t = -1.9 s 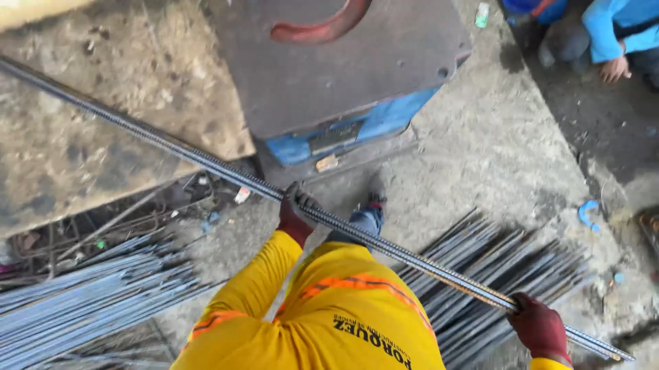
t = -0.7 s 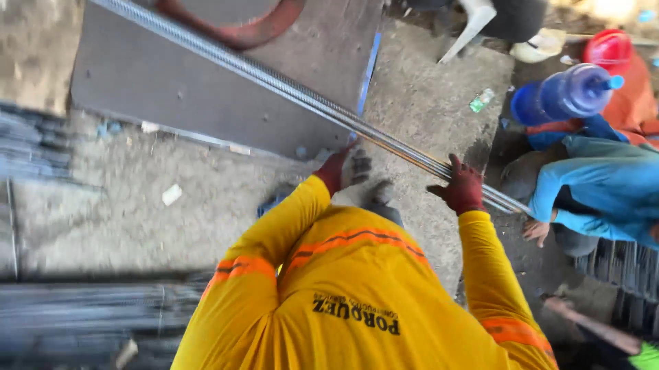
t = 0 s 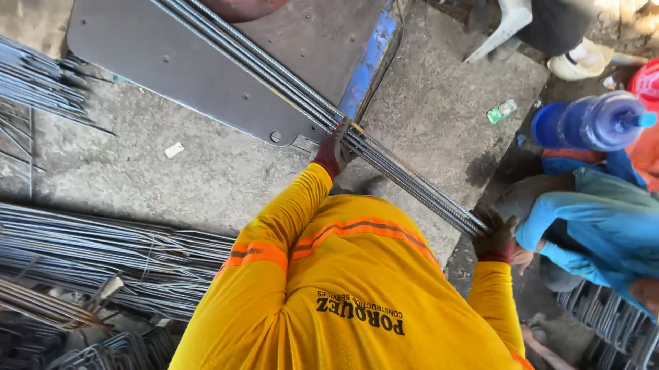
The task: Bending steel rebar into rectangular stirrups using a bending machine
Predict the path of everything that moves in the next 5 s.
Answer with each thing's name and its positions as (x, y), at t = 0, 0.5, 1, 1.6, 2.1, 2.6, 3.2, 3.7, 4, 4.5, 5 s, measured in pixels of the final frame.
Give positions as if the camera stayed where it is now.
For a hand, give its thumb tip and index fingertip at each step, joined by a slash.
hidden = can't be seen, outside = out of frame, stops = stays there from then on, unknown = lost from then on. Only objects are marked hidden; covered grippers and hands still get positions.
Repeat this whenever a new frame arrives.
bundle of steel rebar rods: (293, 92) (289, 83) (281, 76) (284, 82) (279, 74) (237, 56) (235, 55) (197, 34) (193, 8) outside outside
left hand: (345, 120)/(353, 122) (351, 119)/(352, 124) (349, 124)/(346, 128) (348, 125)/(349, 128) (344, 136)/(345, 135) (349, 137)/(343, 143) (344, 133)/(345, 137) (210, 41)/(228, 44) (250, 37)/(256, 54) outside/(279, 9) outside
right hand: (518, 214)/(488, 203) (474, 211)/(476, 199) (436, 182)/(433, 179) (445, 191)/(441, 194) (427, 197)/(420, 193) (381, 183)/(380, 180) (360, 172)/(364, 174) (363, 179)/(368, 190) (372, 178)/(371, 189) (412, 134)/(410, 145) (518, 51)/(512, 58)

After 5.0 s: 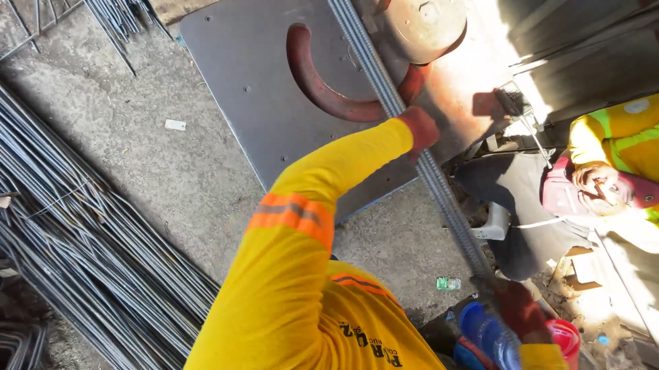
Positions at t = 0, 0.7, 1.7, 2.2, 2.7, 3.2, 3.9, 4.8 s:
bundle of steel rebar rods: (383, 87) (383, 81) (377, 83) (378, 84) (370, 69) (366, 69) (366, 67) (370, 65)
left hand: (412, 164)/(419, 145) (409, 154)/(416, 149) (208, 178)/(194, 169) (164, 250)/(166, 253) (180, 229)/(179, 232) (182, 214)/(182, 217) (164, 222)/(161, 233) outside
right hand: (486, 287)/(479, 285) (454, 255)/(458, 265) (444, 264)/(458, 261) (436, 262)/(449, 263) (438, 259)/(443, 266) (438, 262)/(441, 270) (431, 262)/(440, 263) (310, 272)/(320, 279)

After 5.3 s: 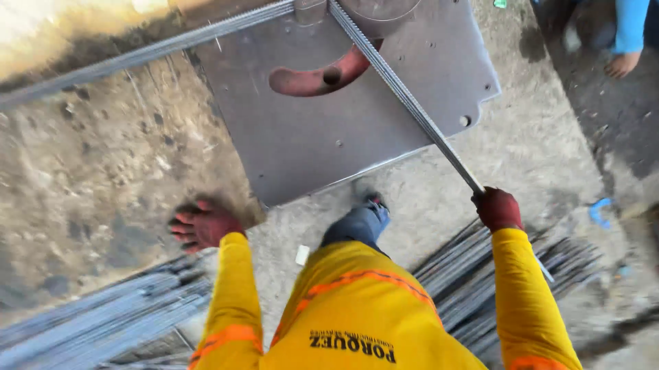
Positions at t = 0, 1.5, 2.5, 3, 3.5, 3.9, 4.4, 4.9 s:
bundle of steel rebar rods: (332, 5) outside outside (228, 4) (208, 22) (216, 22) (204, 22) (189, 42)
left hand: (200, 200)/(176, 213) (91, 73)/(80, 53) (77, 116)/(60, 127) (236, 225)/(235, 245) (287, 223)/(291, 240) (291, 224)/(297, 243) (290, 245)/(288, 246) (298, 305)/(306, 312)
right hand: (476, 197)/(480, 195) (385, 238)/(391, 241) (419, 200)/(432, 203) (508, 8)/(502, 13) unknown

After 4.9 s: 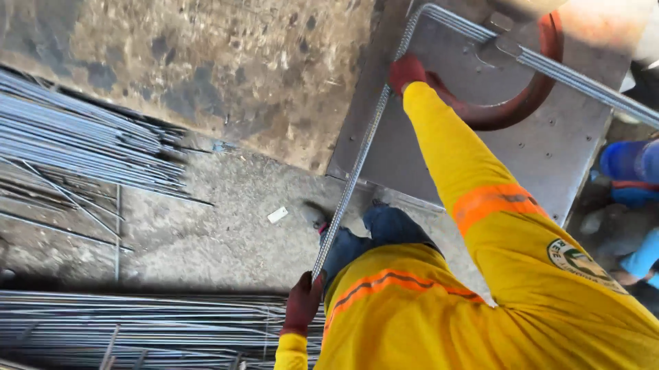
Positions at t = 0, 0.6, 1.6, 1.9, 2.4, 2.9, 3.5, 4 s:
bundle of steel rebar rods: (422, 10) (414, 10) (422, 1) outside (406, 43) (374, 138) (365, 193) (348, 186)
left hand: (322, 277)/(318, 286) (312, 272)/(307, 282) (298, 266)/(289, 284) (299, 270)/(298, 282) (307, 268)/(307, 281) (313, 288)/(316, 305) (313, 303)/(323, 310) (305, 293)/(315, 292)
right hand: (396, 74)/(399, 78) (395, 76)/(400, 73) (396, 62)/(399, 65) (393, 53)/(396, 58) (395, 51)/(397, 58) (548, 249)/(590, 253) (442, 276)/(444, 274) (411, 258)/(414, 256)

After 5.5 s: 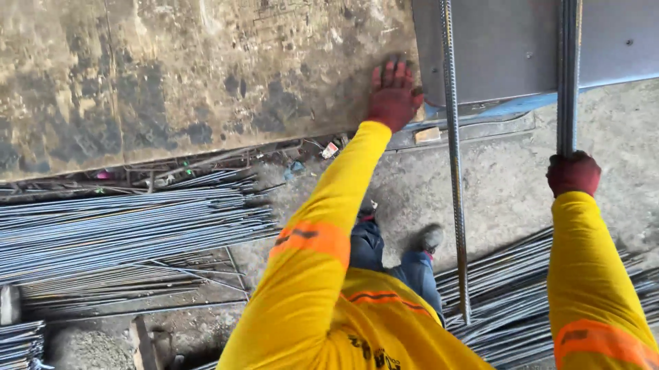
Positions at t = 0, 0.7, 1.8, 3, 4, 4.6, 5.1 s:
bundle of steel rebar rods: (451, 92) (450, 103) (442, 14) outside (384, 22) (387, 19) (398, 36)
left hand: (418, 93)/(405, 68) (161, 200)/(153, 197) (417, 20)/(425, 17) outside/(491, 9) outside outside outside
right hand: (553, 157)/(562, 161) (554, 153)/(565, 157) (555, 161)/(560, 166) (608, 114)/(618, 129) outside (563, 4)/outside outside

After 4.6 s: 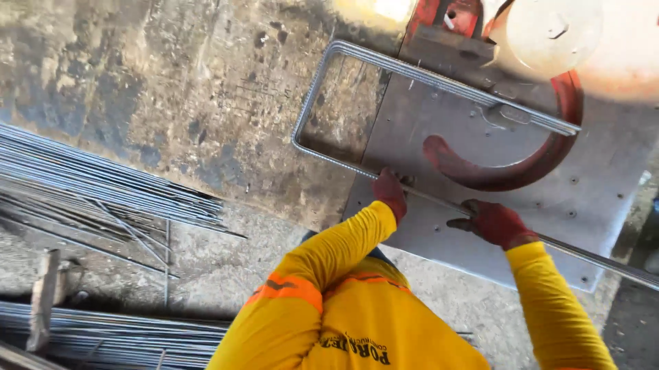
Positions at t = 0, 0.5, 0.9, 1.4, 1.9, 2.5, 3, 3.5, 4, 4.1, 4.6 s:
bundle of steel rebar rods: (324, 156) (338, 165) (336, 163) (356, 166) (332, 159) (332, 157) (334, 165) (326, 159) (325, 160) (327, 162) (331, 162)
left hand: (397, 168)/(385, 168) (385, 90)/(378, 93) (395, 29)/outside (405, 143)/(400, 119) (400, 193)/(388, 179) (402, 198)/(390, 179) (397, 197)/(389, 176) stops
right hand: (448, 222)/(460, 208) (456, 215)/(461, 211) (454, 207)/(459, 206) (456, 210)/(463, 209) (461, 217)/(466, 218) (454, 214)/(460, 215) (557, 268)/(570, 268) (546, 264)/(564, 261) (548, 258)/(562, 262) (548, 257)/(561, 260) (558, 259)/(565, 262)

